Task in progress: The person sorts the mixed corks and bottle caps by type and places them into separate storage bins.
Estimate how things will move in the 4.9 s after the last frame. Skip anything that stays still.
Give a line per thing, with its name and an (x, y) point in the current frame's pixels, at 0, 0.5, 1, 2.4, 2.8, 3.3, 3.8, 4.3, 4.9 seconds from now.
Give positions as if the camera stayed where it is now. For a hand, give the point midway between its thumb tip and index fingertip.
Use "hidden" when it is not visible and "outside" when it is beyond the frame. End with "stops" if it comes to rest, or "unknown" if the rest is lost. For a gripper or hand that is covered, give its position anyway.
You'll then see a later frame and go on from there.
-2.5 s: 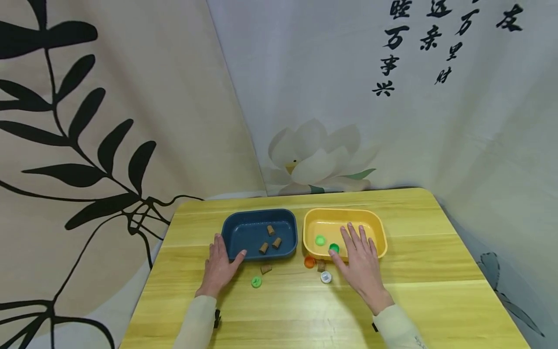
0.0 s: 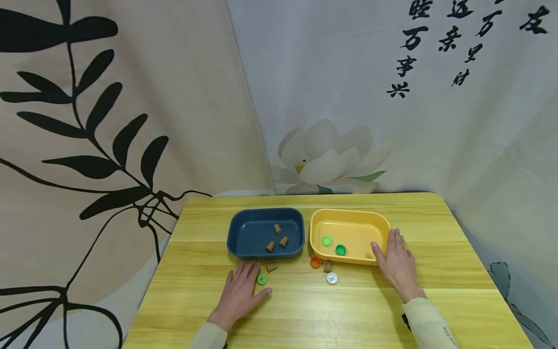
light green bottle cap with printed top: (262, 279) (263, 282) (274, 277) (337, 236) (344, 232) (340, 237) stops
left hand: (259, 276) (258, 282) (271, 274) (332, 236) (340, 232) (343, 232) (334, 239) (333, 261) (339, 284)

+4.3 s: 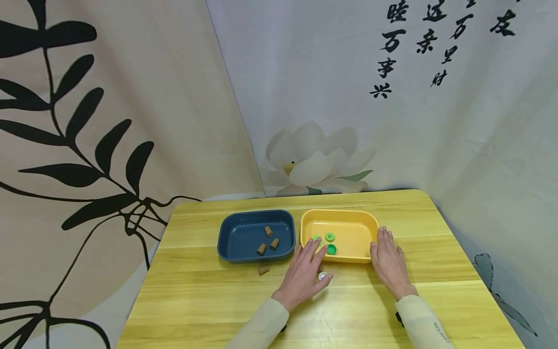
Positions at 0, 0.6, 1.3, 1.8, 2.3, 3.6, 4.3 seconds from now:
white bottle cap: (323, 276) hidden hidden hidden hidden (310, 294) (313, 266)
left hand: (324, 260) (330, 283) (323, 281) (317, 292) (312, 297) (306, 292) (310, 264)

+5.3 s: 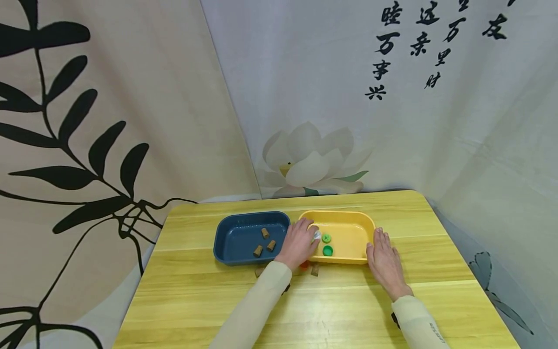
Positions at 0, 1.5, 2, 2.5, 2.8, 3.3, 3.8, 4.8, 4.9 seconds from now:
orange bottle cap: (304, 265) (304, 265) (304, 265) (304, 265) (304, 265) (304, 265) (303, 264) (305, 281) (306, 281)
left hand: (313, 234) (313, 239) (309, 254) (301, 269) (304, 277) (305, 278) (304, 274) (306, 280) (305, 280)

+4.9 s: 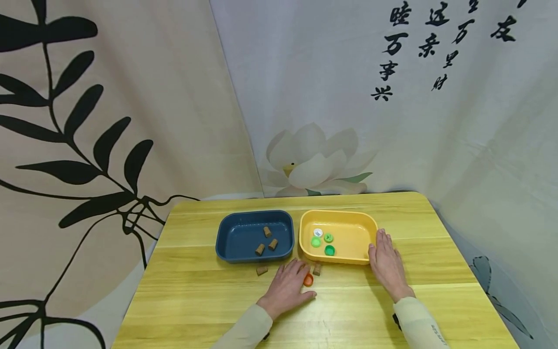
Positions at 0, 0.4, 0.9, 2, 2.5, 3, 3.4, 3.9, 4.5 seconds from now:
orange bottle cap: (308, 280) (308, 281) (307, 282) (315, 265) (322, 251) (339, 244) (349, 243) stops
left hand: (307, 279) (304, 280) (303, 281) (310, 266) (318, 252) (335, 244) (344, 242) (343, 240) (337, 243)

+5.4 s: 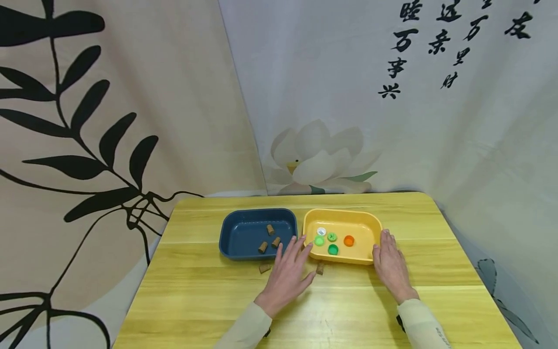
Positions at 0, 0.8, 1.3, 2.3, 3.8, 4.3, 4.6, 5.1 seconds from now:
brown cork: (264, 268) hidden hidden hidden (267, 279) (264, 280) (262, 280) (258, 263)
left hand: (308, 258) (277, 278) (270, 278) (266, 275) (266, 278) (261, 278) (261, 277) (257, 261)

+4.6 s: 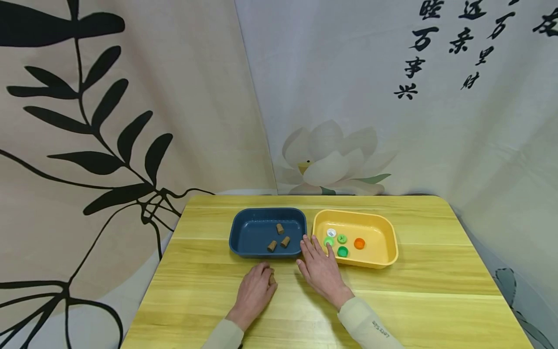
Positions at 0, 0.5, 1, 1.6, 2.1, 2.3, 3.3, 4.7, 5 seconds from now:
brown cork: (271, 279) (268, 262) (267, 238) (268, 230) hidden hidden (251, 240) stops
left hand: (270, 277) (266, 260) (265, 237) (267, 228) (267, 230) (266, 228) (235, 237) unknown

